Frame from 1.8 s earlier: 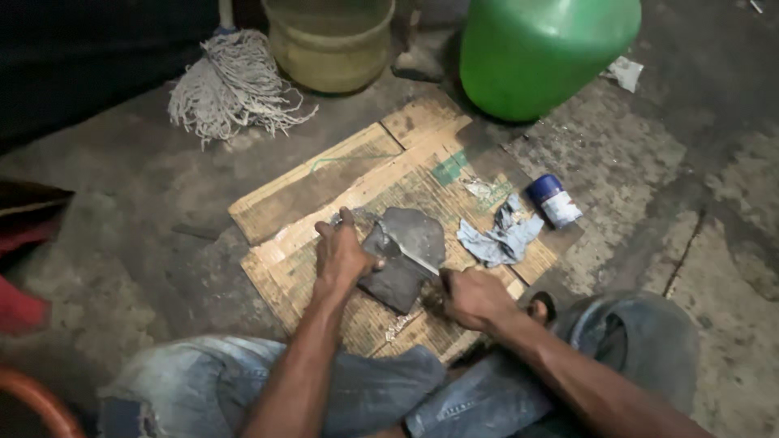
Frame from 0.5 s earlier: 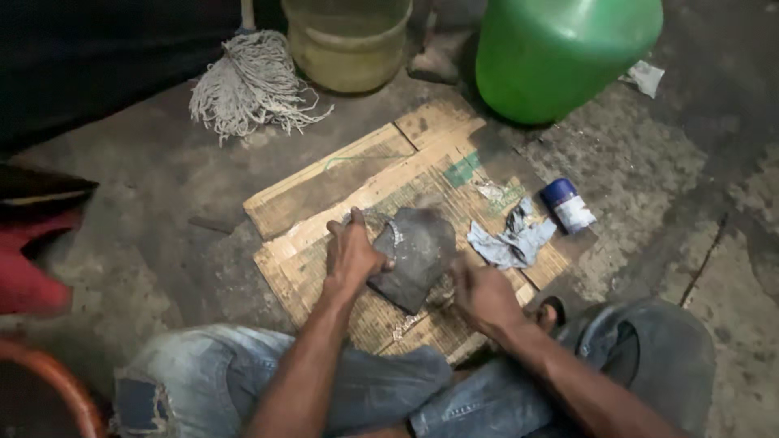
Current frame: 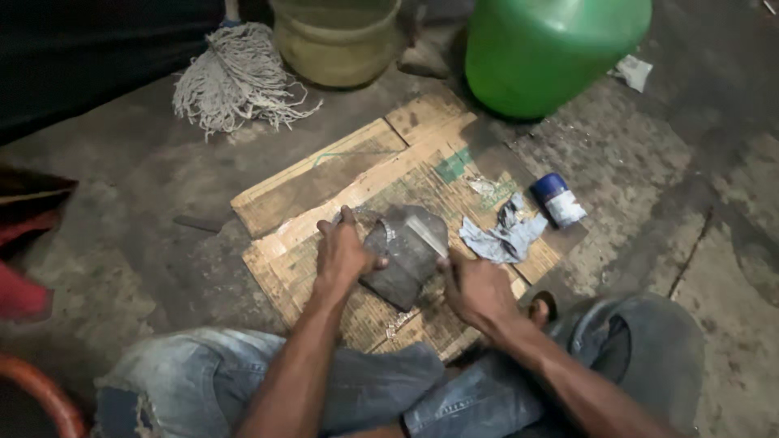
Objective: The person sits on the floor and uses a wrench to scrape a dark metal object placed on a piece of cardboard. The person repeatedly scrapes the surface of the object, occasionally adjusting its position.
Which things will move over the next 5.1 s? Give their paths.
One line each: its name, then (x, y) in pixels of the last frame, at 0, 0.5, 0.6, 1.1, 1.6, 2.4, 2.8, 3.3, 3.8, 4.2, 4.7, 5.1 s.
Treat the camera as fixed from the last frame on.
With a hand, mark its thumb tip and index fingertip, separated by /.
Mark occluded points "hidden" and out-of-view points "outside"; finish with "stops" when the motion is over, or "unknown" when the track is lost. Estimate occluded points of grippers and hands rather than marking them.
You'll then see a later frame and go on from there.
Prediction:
steel open-ended wrench: (431, 241) (439, 242) (417, 259) (441, 226) (422, 255) (442, 231) (448, 219) (418, 262) (440, 228) (442, 220) (420, 256) (433, 237)
right hand: (441, 268)/(449, 270) (443, 255)/(453, 274) (437, 297)/(450, 288) (447, 249)/(455, 254) (443, 292)/(453, 282) (450, 257)/(459, 252) (456, 248)/(461, 258) (435, 291)/(443, 287) (448, 257)/(457, 263) (447, 251)/(457, 253) (440, 294)/(448, 282) (441, 263)/(448, 265)

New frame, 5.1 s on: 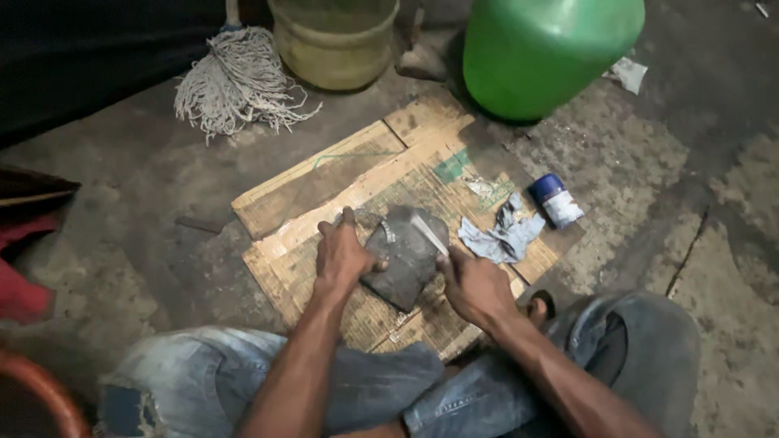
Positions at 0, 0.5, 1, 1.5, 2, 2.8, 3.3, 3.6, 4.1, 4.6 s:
steel open-ended wrench: (432, 237) (427, 251) (436, 236) (423, 251) (436, 237) (431, 246) (432, 241) (421, 253) (447, 226) (427, 257)
left hand: (379, 267)/(343, 214) (383, 264)/(345, 205) (385, 266)/(342, 209) (384, 263)/(341, 213) (389, 263)/(338, 216) stops
right hand: (440, 264)/(447, 266) (441, 271)/(450, 269) (443, 266)/(450, 266) (435, 270)/(448, 273) (440, 264)/(448, 264) (436, 261)/(444, 265) (440, 265)/(447, 264) (436, 279)/(448, 275) (450, 254)/(455, 255) (439, 279)/(450, 284)

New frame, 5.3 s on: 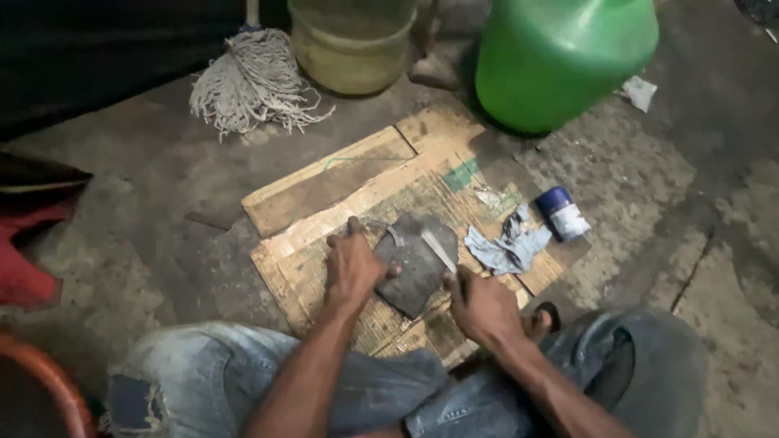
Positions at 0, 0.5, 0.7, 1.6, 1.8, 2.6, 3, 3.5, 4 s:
steel open-ended wrench: (439, 251) (429, 266) (437, 249) (425, 265) (433, 256) (424, 260) (439, 244) (425, 263) (440, 255)
right hand: (447, 282)/(455, 287) (433, 309)/(454, 299) (443, 278)/(451, 281) (436, 287)/(447, 291) (434, 309)/(454, 289) (436, 282)/(448, 287) (443, 265)/(452, 269) (441, 308)/(458, 298) (447, 268)/(454, 276)

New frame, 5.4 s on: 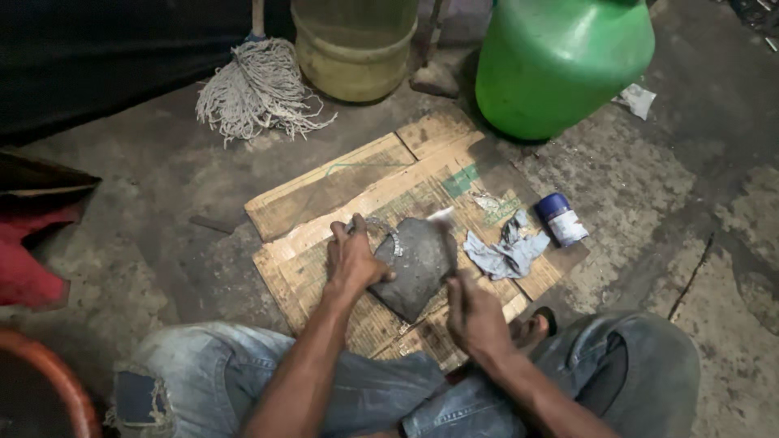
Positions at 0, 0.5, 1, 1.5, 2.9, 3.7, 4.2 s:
steel open-ended wrench: (450, 255) (426, 274) (465, 233) (422, 277) (430, 269) (441, 273) (443, 260)
right hand: (450, 278)/(451, 276) (439, 296)/(444, 301) (465, 273)/(461, 282) (436, 313)/(439, 300) (438, 289)/(439, 293) (449, 286)/(455, 281) (447, 288)/(448, 292)

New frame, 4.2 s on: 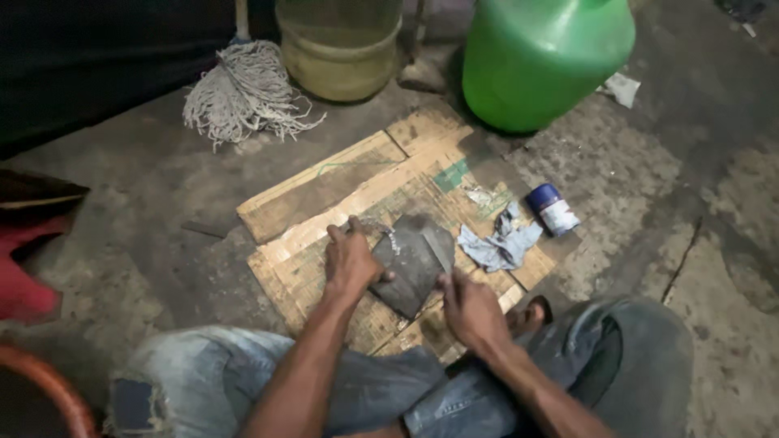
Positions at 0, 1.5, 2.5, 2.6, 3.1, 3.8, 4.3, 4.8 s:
steel open-ended wrench: (438, 255) (419, 273) (431, 261) (440, 247) (420, 271) (421, 271) (446, 245) (430, 270)
right hand: (443, 283)/(445, 287) (431, 299)/(441, 301) (437, 292)/(445, 290) (447, 275)/(453, 276) (437, 300)/(442, 286) (431, 313)/(449, 302) (452, 277)/(461, 279) (431, 314)/(451, 300)

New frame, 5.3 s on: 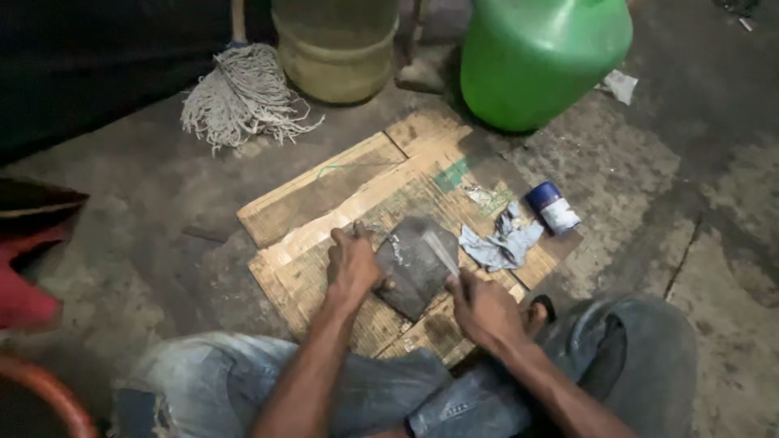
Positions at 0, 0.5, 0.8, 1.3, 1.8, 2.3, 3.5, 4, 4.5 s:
steel open-ended wrench: (443, 254) (437, 265) (448, 250) (427, 269) (445, 249) (431, 266) (442, 243) (424, 272) (437, 250)
right hand: (451, 283)/(456, 286) (446, 285)/(453, 276) (454, 273)/(459, 268) (441, 293)/(451, 293) (453, 275)/(461, 272) (445, 290)/(454, 288) (454, 271)/(457, 273) (441, 299)/(452, 297) (445, 275)/(451, 280)

